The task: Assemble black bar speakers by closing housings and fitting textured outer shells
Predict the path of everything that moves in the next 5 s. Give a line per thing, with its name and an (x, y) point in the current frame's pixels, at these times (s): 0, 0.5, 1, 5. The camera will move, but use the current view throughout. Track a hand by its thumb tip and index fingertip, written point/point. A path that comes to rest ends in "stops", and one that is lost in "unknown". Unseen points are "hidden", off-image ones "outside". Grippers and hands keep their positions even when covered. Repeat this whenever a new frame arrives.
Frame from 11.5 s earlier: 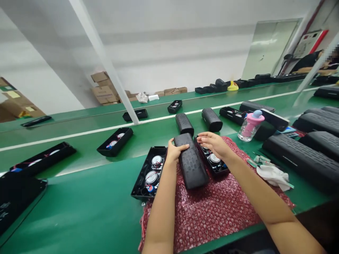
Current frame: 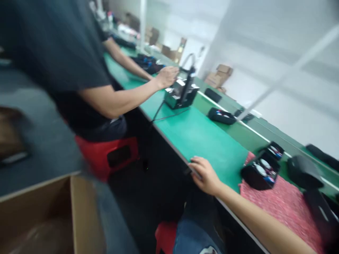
open black speaker housing with two drivers: (261, 171) (261, 171) (262, 164) outside
open black speaker housing with two drivers: hidden outside (336, 223) (325, 233)
right hand: (196, 178)/(189, 168) outside/(338, 240) outside outside

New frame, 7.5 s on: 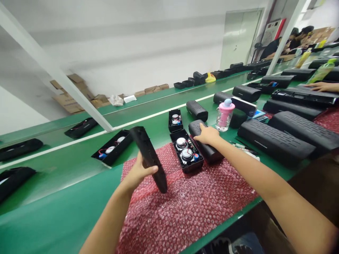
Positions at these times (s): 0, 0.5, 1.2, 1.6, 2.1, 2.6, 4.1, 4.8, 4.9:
open black speaker housing with two drivers: (186, 150) (186, 150) (186, 150) (186, 150) (179, 147) (179, 152) (189, 155) stops
open black speaker housing with two drivers: (209, 151) (209, 151) (208, 141) (206, 141) (207, 147) stops
black textured speaker cover: (149, 159) (147, 179) (145, 178) (145, 178) (145, 178) (145, 178) (169, 145) (183, 147) (184, 148)
black textured speaker cover: (205, 140) (197, 207) (201, 203) (201, 203) (201, 203) (201, 203) (213, 136) (205, 140) (205, 141)
left hand: (159, 167)/(153, 149) (156, 173)/(143, 161) (219, 161)/(212, 159) (217, 162)/(212, 161) (196, 167)/(193, 162) (191, 173)/(186, 171) (173, 136)/(166, 131) (176, 148)/(196, 144) (177, 146)/(196, 143)
right hand: (194, 137)/(202, 123) (209, 238)/(180, 211) (210, 139)/(213, 137) (210, 139)/(213, 138) (190, 147)/(193, 145) (190, 144)/(190, 143) (202, 135)/(210, 124) (194, 139)/(202, 125) (194, 140)/(201, 125)

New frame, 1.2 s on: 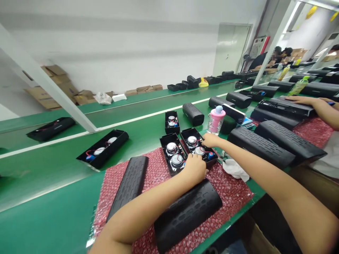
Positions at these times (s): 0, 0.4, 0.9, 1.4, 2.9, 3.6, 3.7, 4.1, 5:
open black speaker housing with two drivers: (174, 155) (174, 155) (168, 154) (168, 158) (178, 162) stops
black textured speaker cover: (129, 186) (129, 186) (129, 186) (129, 186) (157, 152) (172, 154) (174, 154) stops
black textured speaker cover: (188, 214) (188, 214) (188, 214) (188, 214) (203, 142) (195, 145) stops
left hand: (209, 168)/(201, 165) (207, 169)/(202, 167) (185, 175)/(182, 169) (180, 180)/(175, 178) (161, 142)/(155, 135) (164, 154)/(186, 150) (166, 152)/(187, 149) (173, 151)/(187, 153) (176, 150)/(187, 152)
right hand: (200, 144)/(204, 143) (200, 144)/(204, 143) (180, 152)/(183, 150) (180, 149)/(180, 148) (193, 141)/(201, 129) (184, 145)/(193, 130) stops

